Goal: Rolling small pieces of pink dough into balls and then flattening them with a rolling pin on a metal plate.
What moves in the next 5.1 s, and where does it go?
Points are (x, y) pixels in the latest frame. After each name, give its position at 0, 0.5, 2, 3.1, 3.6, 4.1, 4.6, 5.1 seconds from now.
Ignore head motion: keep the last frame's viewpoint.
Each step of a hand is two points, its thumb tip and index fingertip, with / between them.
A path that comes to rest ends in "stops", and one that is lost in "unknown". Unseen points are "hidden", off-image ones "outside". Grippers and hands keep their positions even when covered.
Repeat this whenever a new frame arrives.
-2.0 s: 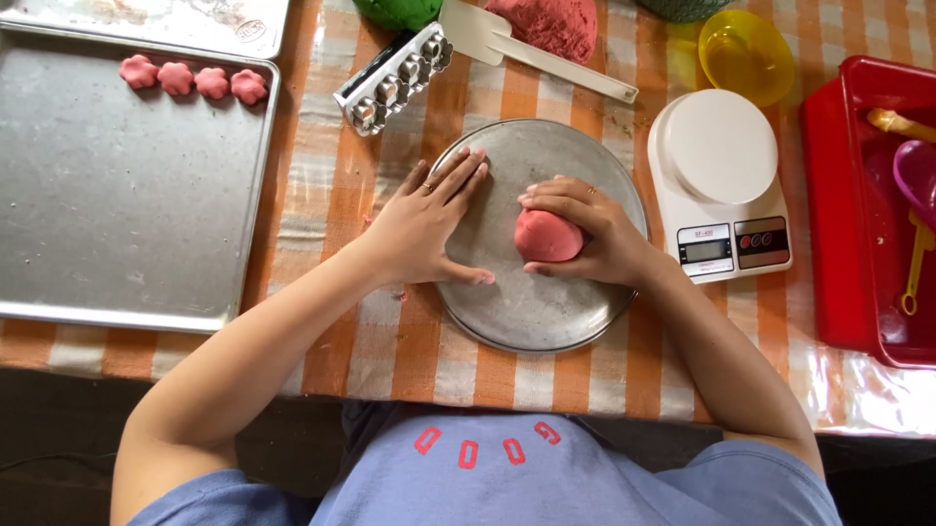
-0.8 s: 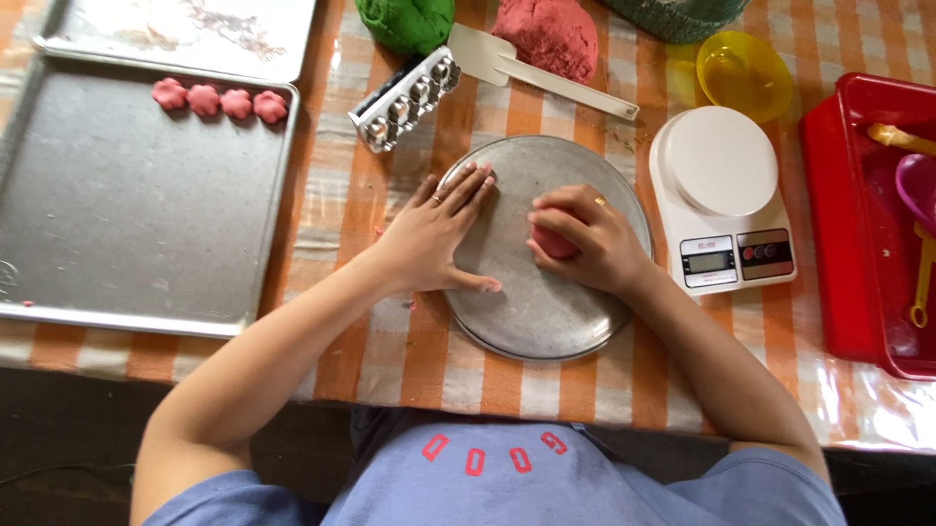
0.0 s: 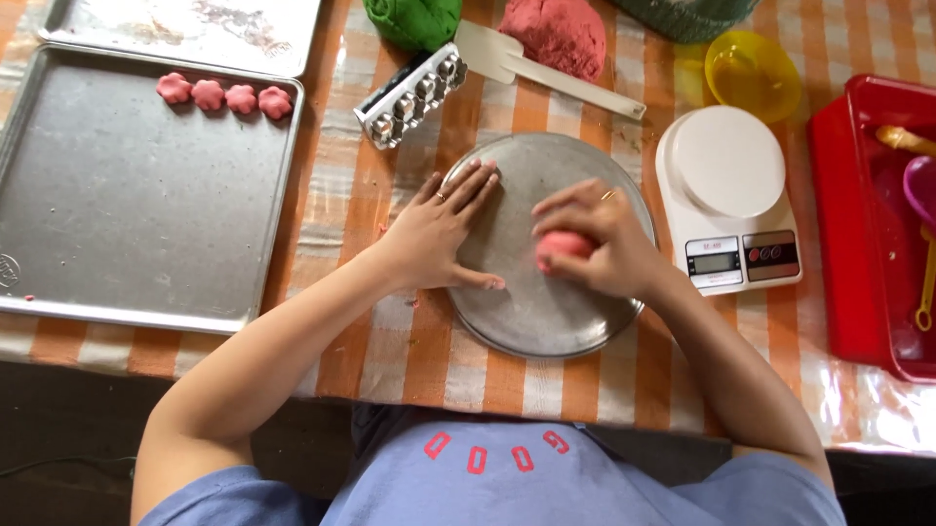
steel rolling pin: hidden hidden (619, 289) (554, 240) (556, 225) (555, 226) (550, 231) (550, 238)
left hand: (502, 297)/(495, 181) (500, 291)/(495, 177) (554, 273)/(582, 255) (510, 264)/(447, 222) (510, 241)/(464, 205) (510, 203)/(462, 217) (493, 208)/(462, 221) (494, 239)/(479, 207)
right hand: (537, 265)/(537, 238) (524, 267)/(526, 232) (580, 287)/(584, 287) (639, 265)/(655, 258) (615, 259)/(634, 249) (621, 252)/(634, 250) (606, 242)/(636, 244) (609, 235)/(621, 240)

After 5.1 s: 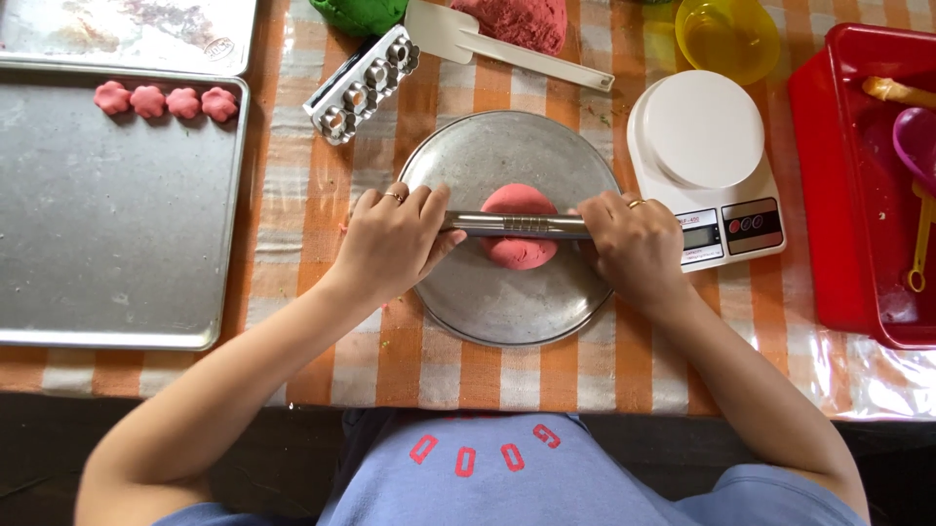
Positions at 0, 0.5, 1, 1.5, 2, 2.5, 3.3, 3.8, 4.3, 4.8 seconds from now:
steel rolling pin: (519, 225) (522, 226) (521, 237) (521, 255) (522, 260) (524, 263) (522, 293) (524, 313) (520, 233) (517, 211)
left hand: (459, 231)/(441, 198) (501, 352)/(506, 213) (488, 336)/(495, 242) (499, 342)/(497, 294) (517, 330)/(490, 237) (471, 269)/(459, 209) (470, 369)/(461, 282) (428, 314)/(467, 302) (461, 228)/(458, 189) (441, 162)/(445, 160)
right hand: (582, 217)/(595, 221) (528, 343)/(545, 220) (526, 345)/(545, 241) (522, 344)/(543, 262) (552, 319)/(572, 238) (581, 273)/(580, 231) (578, 315)/(583, 297) (614, 316)/(608, 307) (571, 263)/(576, 200) (571, 195)/(578, 164)

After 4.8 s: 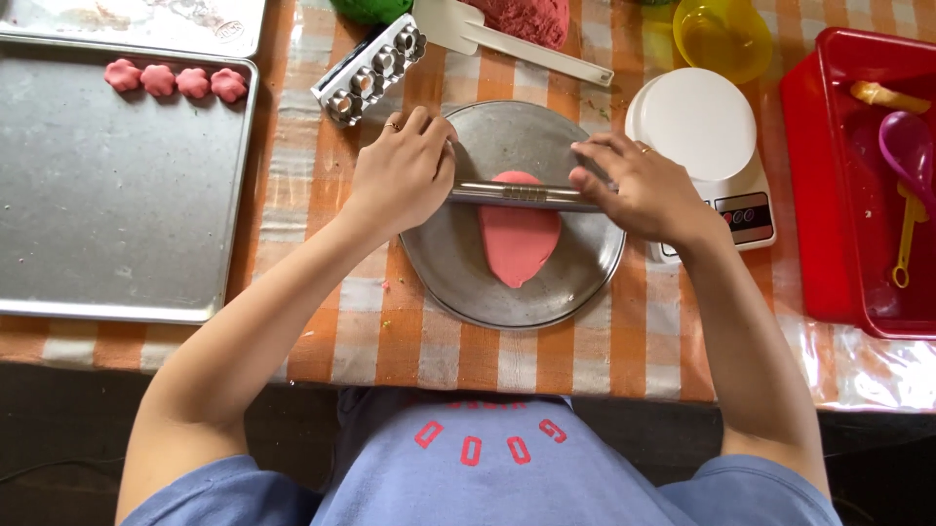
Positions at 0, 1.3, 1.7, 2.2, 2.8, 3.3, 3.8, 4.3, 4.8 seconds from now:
steel rolling pin: (519, 196) (516, 153) (516, 137) (522, 158) (512, 186) (503, 192) stops
left hand: (446, 146)/(450, 144) (427, 74)/(435, 78) (486, 113)/(469, 90) (460, 168)/(432, 136) (513, 304)/(483, 160) (471, 369)/(507, 213) (467, 365)/(509, 214) (454, 349)/(500, 205) (456, 351)/(488, 224)
right hand: (572, 179)/(579, 153) (587, 82)/(587, 119) (595, 79)/(614, 119) (581, 181)/(622, 169) (556, 278)/(562, 167) (519, 358)/(527, 205) (522, 358)/(515, 210) (518, 354)/(515, 199) (516, 351)/(517, 202)

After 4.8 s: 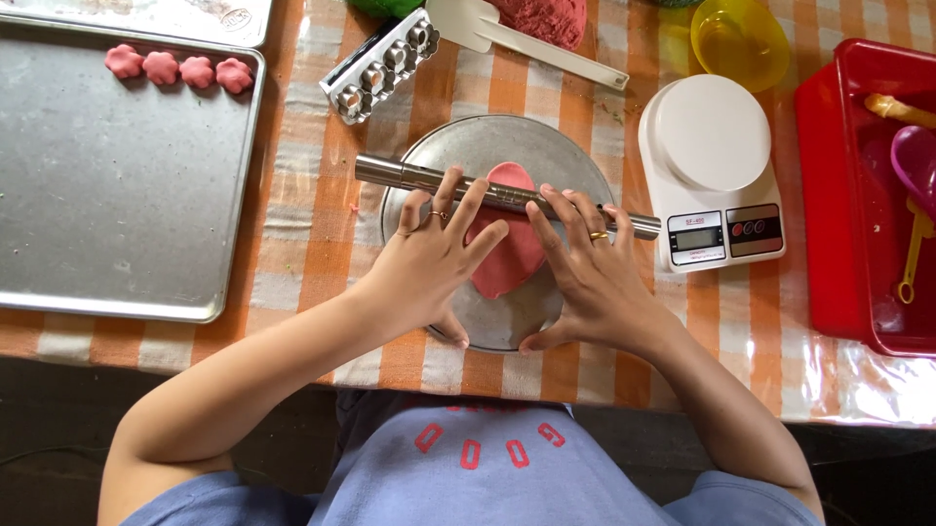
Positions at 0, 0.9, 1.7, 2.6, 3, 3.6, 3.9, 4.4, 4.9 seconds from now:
steel rolling pin: (507, 197) (507, 216) (508, 225) (506, 237) (507, 253) (510, 258) (510, 268) (509, 285) (507, 294)
left hand: (459, 355)/(496, 227) (458, 349)/(486, 230) (455, 349)/(486, 220) (468, 351)/(488, 242) (461, 349)/(476, 283) (485, 352)/(480, 243) (476, 352)/(482, 265) (490, 328)/(480, 289) (493, 340)/(468, 328)
right hand: (520, 357)/(528, 206) (516, 354)/(538, 227) (523, 351)/(545, 225) (519, 348)/(546, 233) (512, 346)/(550, 286) (514, 350)/(555, 251) (510, 345)/(552, 261) (517, 345)/(532, 282) (515, 346)/(534, 298)

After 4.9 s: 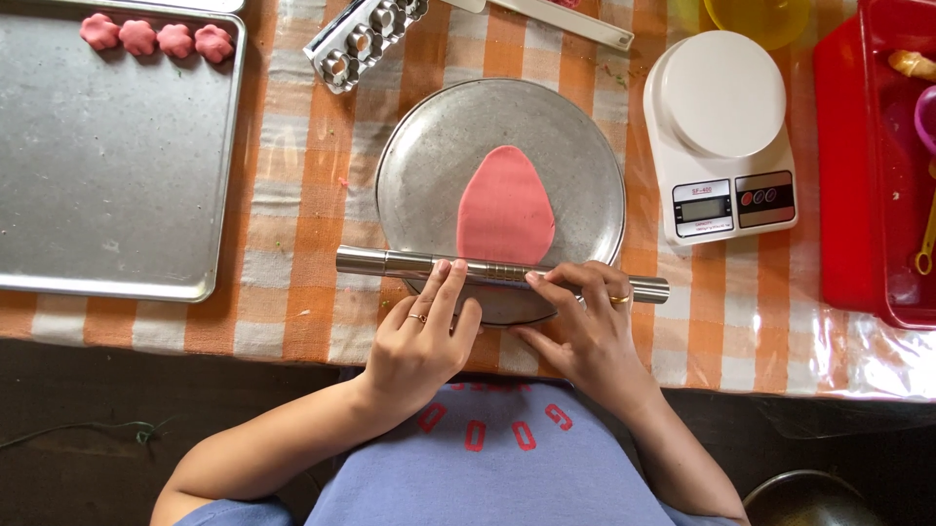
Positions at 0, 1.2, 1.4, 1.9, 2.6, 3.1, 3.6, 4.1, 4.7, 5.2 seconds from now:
small piece of pink dough: (506, 212) (506, 212) (512, 193) (513, 190) (517, 162) stops
steel rolling pin: (503, 273) (511, 243) (514, 224) (517, 209) (522, 160) (522, 147) (522, 151) (527, 131) (527, 111) (528, 104)
round metal plate: (500, 202) (500, 202) (509, 183) (509, 178) (515, 156) stops
left hand: (488, 320)/(464, 308) (471, 225)/(440, 176) (453, 182)/(444, 158) (450, 164)/(448, 149) (445, 86)/(439, 106) (421, 71)/(435, 82) (489, 114)/(469, 93) (481, 83)/(465, 75) (445, 53)/(448, 42) (451, 29)/(448, 17)
right hand: (512, 326)/(530, 276) (547, 267)/(578, 177) (553, 236)/(571, 154) (558, 196)/(567, 172) (575, 111)/(575, 126) (586, 56)/(635, 90) (537, 120)/(556, 82) (561, 69)/(580, 108) (568, 29)/(583, 65) (569, 20)/(582, 57)

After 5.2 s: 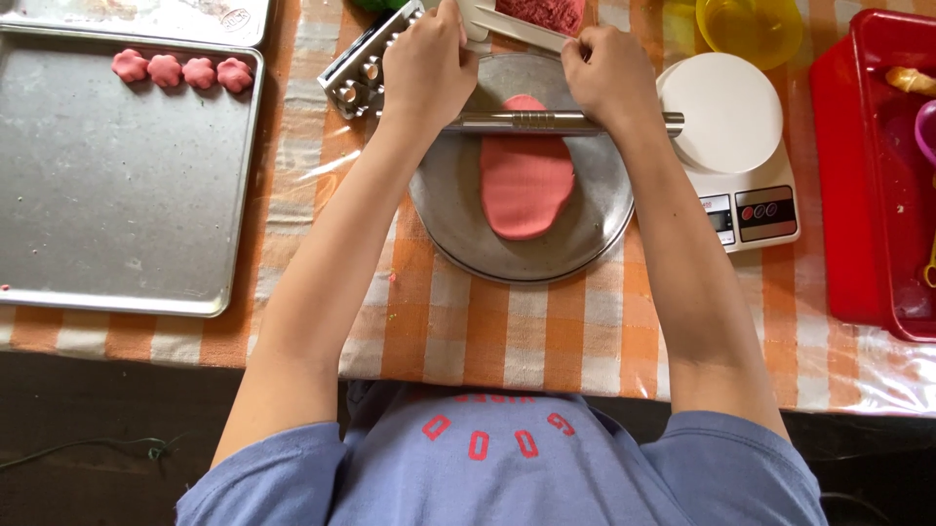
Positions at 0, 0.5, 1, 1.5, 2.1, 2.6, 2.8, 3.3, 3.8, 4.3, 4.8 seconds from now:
steel rolling pin: (531, 123) (525, 130) (526, 143) (528, 172) (529, 175) (532, 190) (531, 192) (530, 209) (531, 214) (531, 231) (534, 240)
left hand: (457, 54)/(454, 43) (474, 76)/(463, 63) (495, 111)/(479, 79) (503, 186)/(491, 106) (502, 305)/(497, 175) (498, 294)/(507, 195) (501, 301)/(518, 184) (513, 258)/(520, 221) (506, 301)/(528, 211) (530, 267)/(530, 254) (511, 302)/(526, 246)
right hand: (569, 44)/(583, 77) (553, 69)/(572, 92) (542, 108)/(561, 84) (546, 151)/(570, 116) (545, 305)/(551, 171) (547, 298)/(565, 185) (560, 305)/(573, 172) (552, 295)/(583, 201) (555, 296)/(580, 190) (549, 293)/(581, 220) (576, 287)/(603, 225)

